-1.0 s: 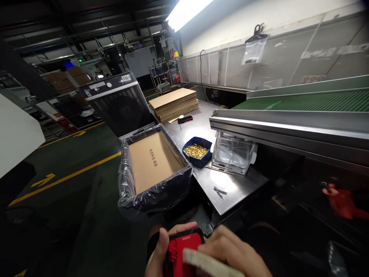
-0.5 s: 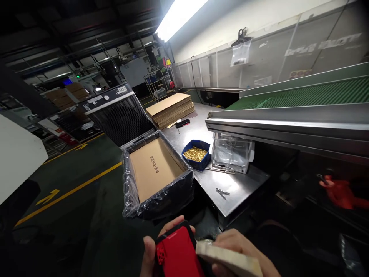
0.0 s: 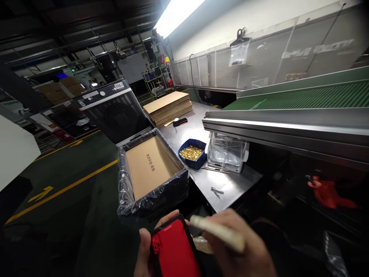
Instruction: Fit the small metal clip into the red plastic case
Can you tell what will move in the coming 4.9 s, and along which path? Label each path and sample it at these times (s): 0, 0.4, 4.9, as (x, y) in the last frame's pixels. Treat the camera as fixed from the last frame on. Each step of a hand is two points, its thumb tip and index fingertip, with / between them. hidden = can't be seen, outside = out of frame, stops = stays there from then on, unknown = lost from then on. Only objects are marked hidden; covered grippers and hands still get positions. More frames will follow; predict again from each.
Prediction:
beige half-round block: (218, 232) (236, 189) (239, 180)
metal nail clipper: (217, 192) (217, 192) (218, 222)
right hand: (210, 237)/(208, 234) (235, 186)/(240, 182) (216, 230)/(205, 202)

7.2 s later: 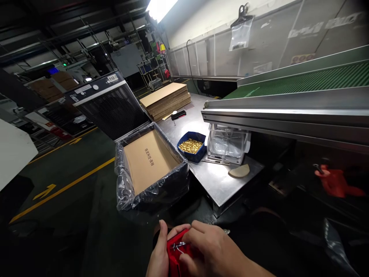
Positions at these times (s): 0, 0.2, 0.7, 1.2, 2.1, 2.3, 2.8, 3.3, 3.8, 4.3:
red and black plastic case: (178, 256) (178, 259) (185, 264) (185, 264) (184, 256) (185, 257) (185, 257) (180, 242) (183, 244) (185, 248)
metal nail clipper: (180, 245) (181, 247) (187, 246) (187, 250) (186, 248) (187, 250) (189, 248) (180, 252) (180, 252) (199, 252)
left hand: (166, 217)/(188, 222) (173, 218)/(194, 222) (171, 217)/(196, 220) (175, 218)/(202, 225) (168, 218)/(194, 217) (168, 218)/(195, 217) (167, 218)/(193, 215) (152, 222)/(179, 210) (154, 222)/(182, 209) (160, 218)/(185, 210)
right hand: (187, 257)/(183, 248) (188, 255)/(187, 252) (194, 253)/(190, 248) (194, 256)/(193, 253) (193, 262)/(191, 255) (195, 263)/(190, 257) (197, 262)/(199, 261) (186, 264)/(184, 266) (187, 263)/(189, 269) (208, 271)/(201, 247)

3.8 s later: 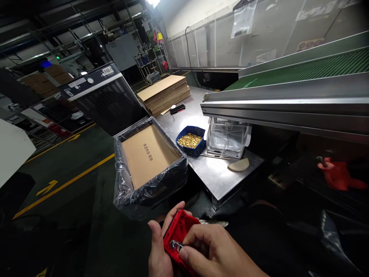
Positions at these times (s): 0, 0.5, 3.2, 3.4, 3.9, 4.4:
red and black plastic case: (180, 239) (183, 241) (207, 245) (205, 263) (190, 242) (183, 242)
metal nail clipper: (177, 246) (196, 247) (221, 206) (199, 226) (216, 177) (215, 184)
left hand: (151, 217)/(180, 204) (158, 213)/(183, 205) (171, 221)/(190, 216) (211, 245)/(213, 217) (172, 216)/(197, 213) (166, 215)/(193, 214)
right hand: (185, 256)/(187, 262) (205, 266)/(198, 241) (229, 210)/(217, 221) (206, 233)/(198, 235) (212, 179)/(216, 177) (213, 183)/(218, 182)

